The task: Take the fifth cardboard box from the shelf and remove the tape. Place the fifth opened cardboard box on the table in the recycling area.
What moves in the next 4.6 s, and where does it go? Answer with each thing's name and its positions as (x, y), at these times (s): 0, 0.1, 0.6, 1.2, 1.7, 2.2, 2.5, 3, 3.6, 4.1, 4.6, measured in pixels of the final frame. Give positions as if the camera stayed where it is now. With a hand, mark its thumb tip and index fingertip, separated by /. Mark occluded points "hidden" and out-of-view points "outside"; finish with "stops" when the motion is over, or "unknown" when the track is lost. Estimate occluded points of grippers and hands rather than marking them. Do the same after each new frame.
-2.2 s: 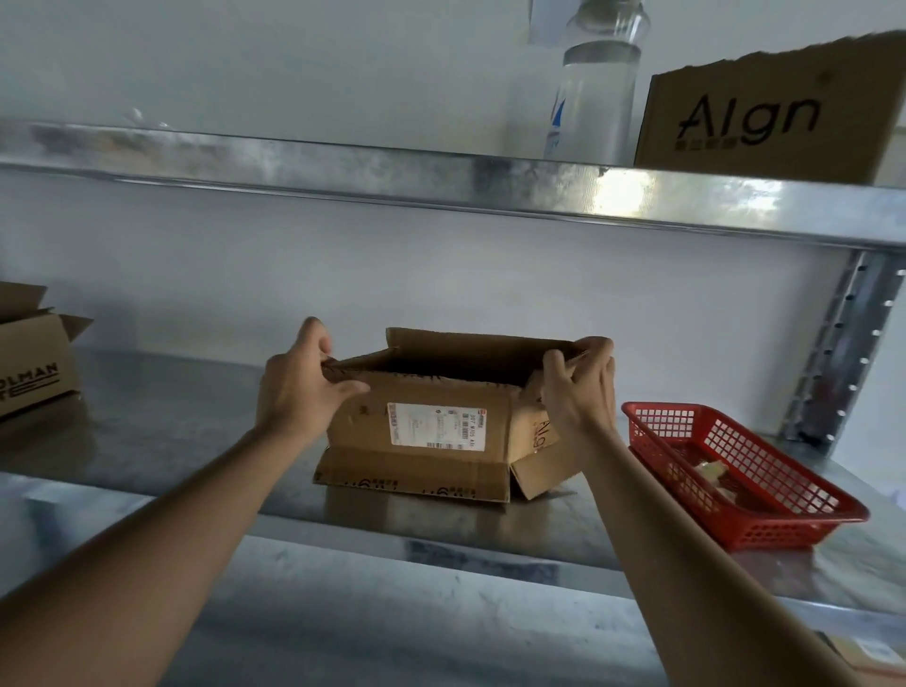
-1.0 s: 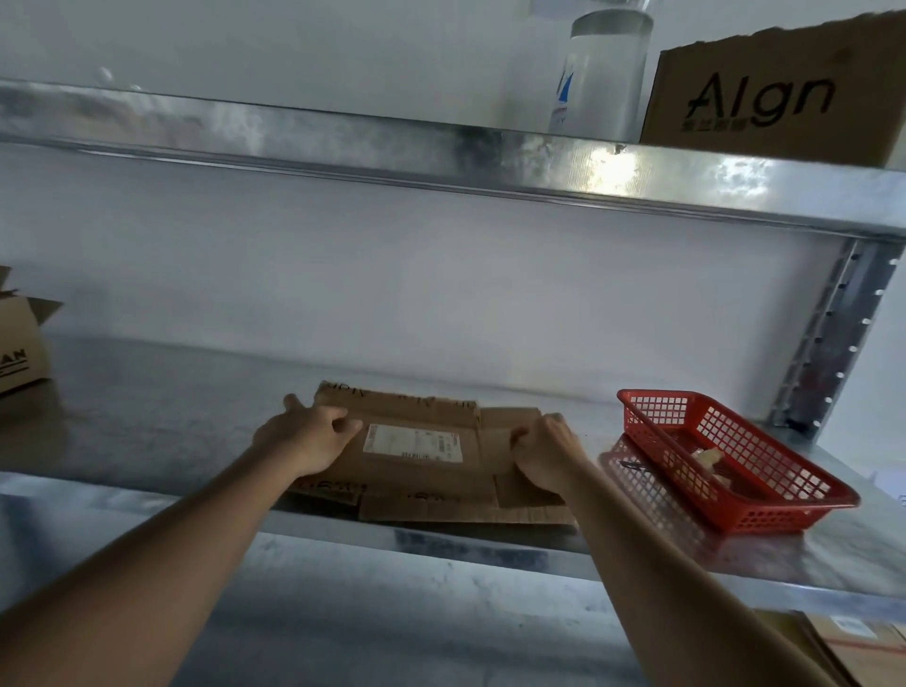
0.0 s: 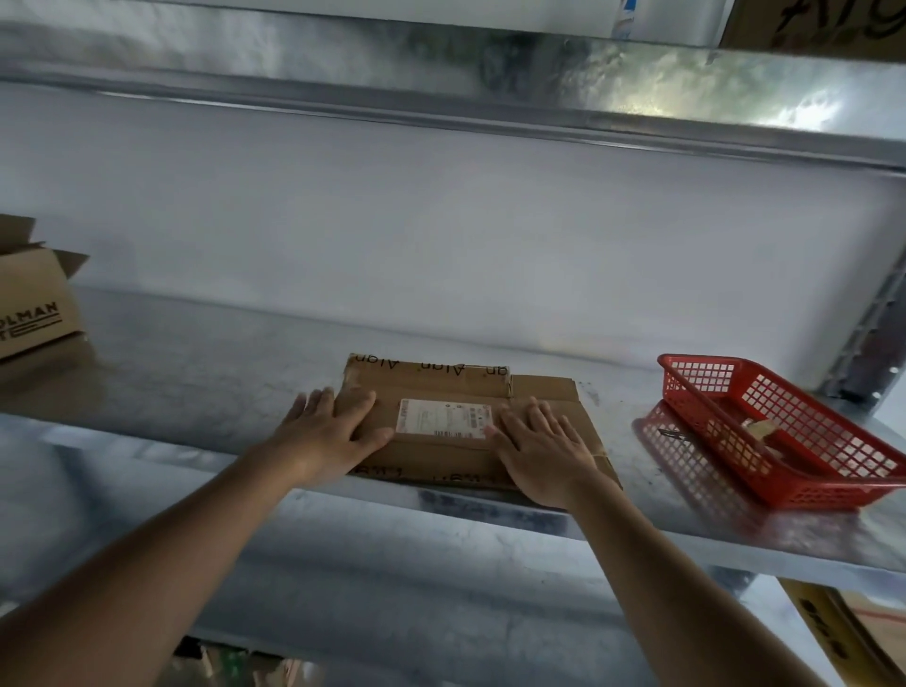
brown Algn cardboard box with white label: (456, 422) (456, 424) (479, 420) (517, 462) outside outside outside outside outside outside outside
left hand: (389, 428)/(370, 388) (389, 427)/(369, 389) (401, 429)/(368, 389) (420, 468)/(381, 381) outside/(531, 558) outside outside outside outside outside/(877, 618) outside
right hand: (490, 430)/(501, 399) (507, 432)/(520, 400) (526, 447)/(570, 404) (571, 518)/(682, 441) outside outside outside outside outside outside outside

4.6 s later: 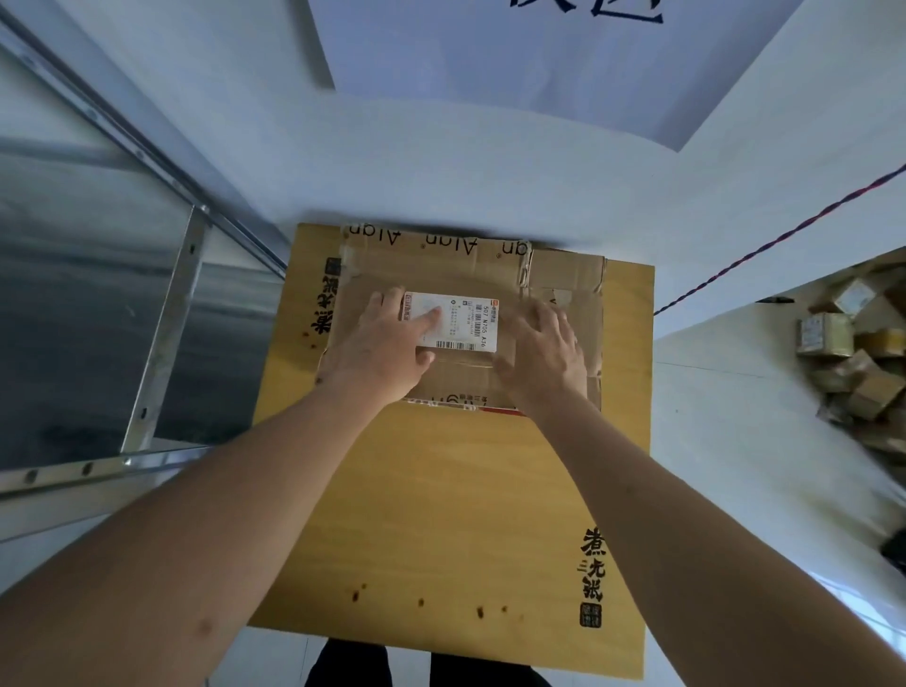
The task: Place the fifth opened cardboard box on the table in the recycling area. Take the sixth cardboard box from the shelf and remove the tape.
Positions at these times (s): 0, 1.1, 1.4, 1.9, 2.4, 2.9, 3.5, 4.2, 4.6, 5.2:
brown Algn cardboard box with white label: (467, 322) (464, 300) stops
left hand: (429, 349)/(436, 300) (301, 544)/(306, 426) outside unknown
right hand: (499, 356)/(503, 307) (347, 571)/(396, 450) unknown

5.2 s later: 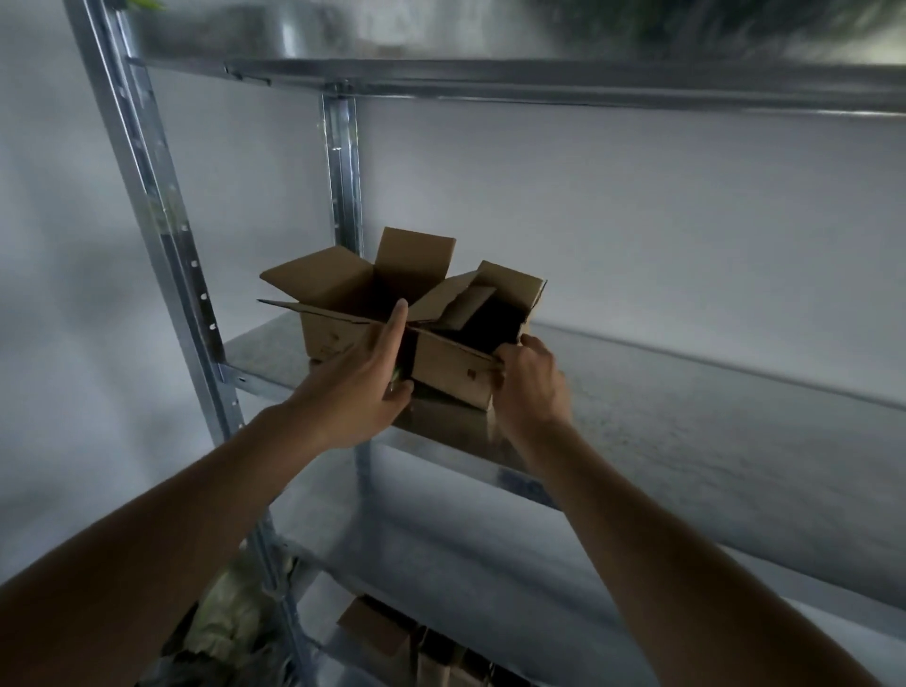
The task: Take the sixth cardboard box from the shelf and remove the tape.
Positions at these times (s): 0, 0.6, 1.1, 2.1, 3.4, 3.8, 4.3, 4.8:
small Coolman cardboard box: (470, 344) (578, 389) outside outside outside outside outside outside
left hand: (415, 385)/(403, 298) (510, 408)/(514, 353) (798, 504)/(780, 428) outside outside outside outside outside
right hand: (493, 367)/(496, 358) (637, 425)/(618, 404) outside outside outside outside outside outside

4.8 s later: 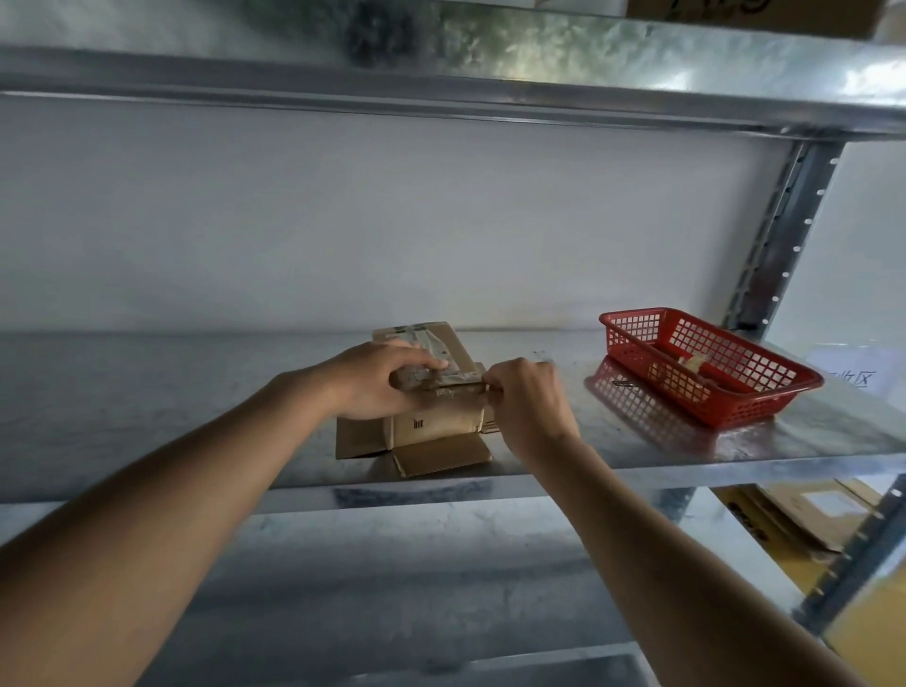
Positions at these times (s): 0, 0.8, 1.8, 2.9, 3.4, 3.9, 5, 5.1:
small Coolman cardboard box: (429, 401) (446, 407) (455, 409) (452, 412) (442, 412) (433, 410) (441, 408) (442, 407)
left hand: (436, 401)/(447, 365) (455, 372)/(493, 375) (469, 360)/(497, 366) unknown
right hand: (503, 385)/(491, 404) (525, 382)/(511, 391) (504, 382)/(504, 375) (505, 383)/(497, 389) (475, 367)/(479, 369) (446, 440)/(440, 402) (478, 384)/(458, 374) (480, 400)/(462, 387)

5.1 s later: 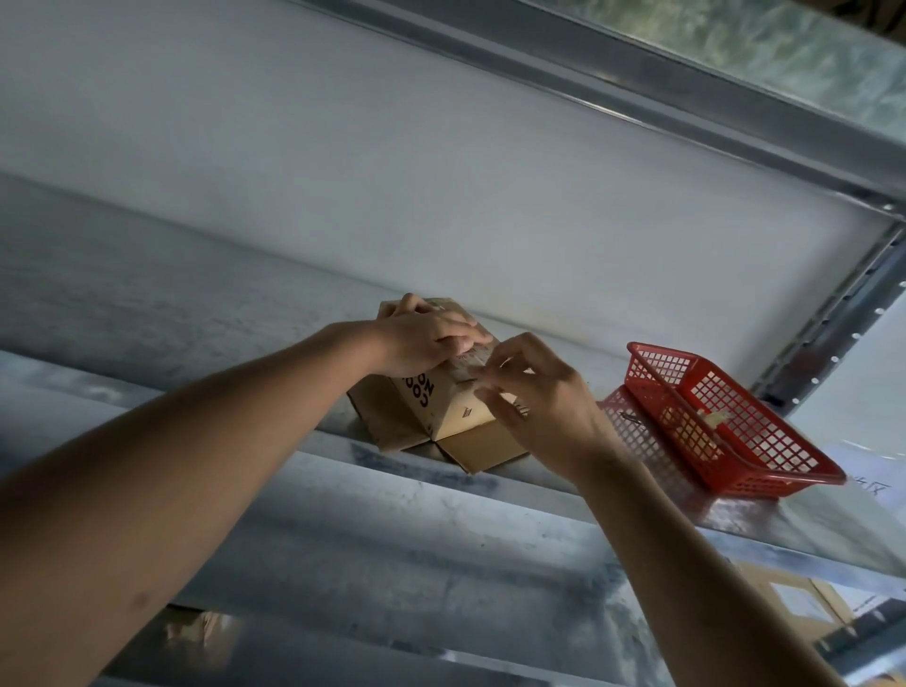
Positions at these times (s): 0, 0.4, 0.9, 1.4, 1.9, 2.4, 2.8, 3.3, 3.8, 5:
left hand: (470, 336)/(493, 340) (468, 334)/(493, 338) (469, 334)/(493, 341) (468, 332)/(494, 337) (470, 334)/(494, 337) (478, 339)/(500, 338) (474, 342)/(499, 340) (471, 344)/(495, 338) (495, 330)/(490, 344) (504, 351)/(498, 346)
right hand: (484, 388)/(471, 369) (490, 384)/(482, 388) (487, 369)/(484, 376) (480, 381)/(463, 380) (464, 373)/(455, 369) (522, 349)/(519, 350) (524, 356)/(525, 358) (539, 346)/(541, 346) (511, 363)/(500, 348) (552, 346)/(542, 340)

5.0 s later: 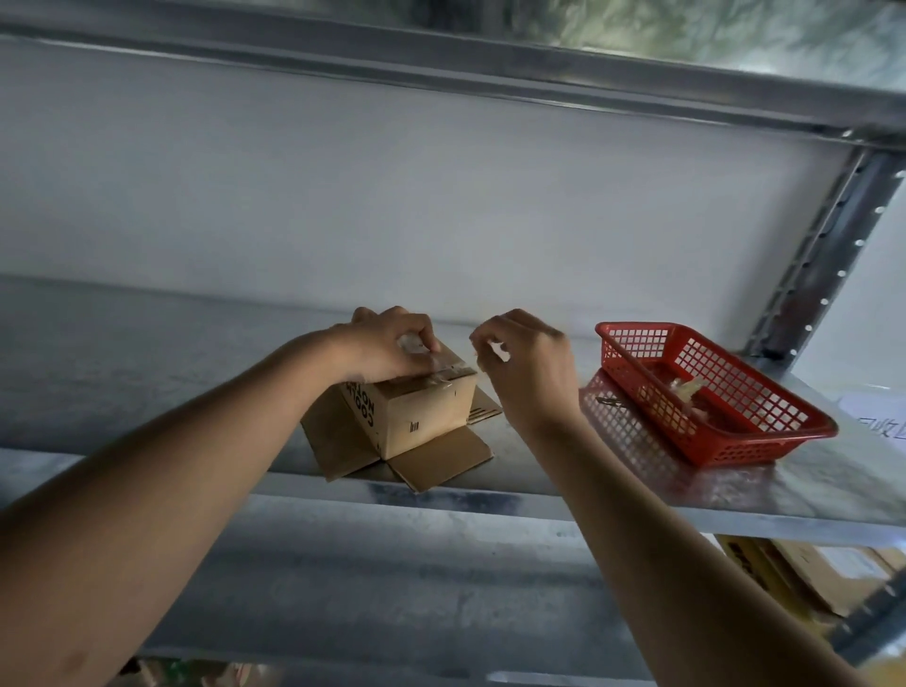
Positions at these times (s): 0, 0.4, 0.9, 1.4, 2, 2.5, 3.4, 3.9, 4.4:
small Coolman cardboard box: (405, 394) (403, 394) (407, 393) (414, 390) (423, 380) (443, 377) (460, 381) (462, 383) (553, 403)
scrap of clear tape: hidden hidden hidden hidden (466, 363) (482, 363) (500, 356) (537, 358) (634, 342)
left hand: (445, 359)/(440, 355) (453, 358)/(440, 357) (448, 354)/(445, 357) (436, 354)/(453, 347) (458, 355)/(469, 336) (482, 349)/(485, 328) (497, 355)/(497, 330) (506, 357)/(500, 332) (599, 370)/(586, 353)
right hand: (490, 345)/(478, 341) (472, 363)/(446, 365) (472, 377)/(462, 368) (479, 371)/(477, 359) (479, 374)/(476, 372) (499, 360)/(499, 358) (505, 355)/(504, 354) (550, 357)/(547, 349) (626, 341)/(626, 326)

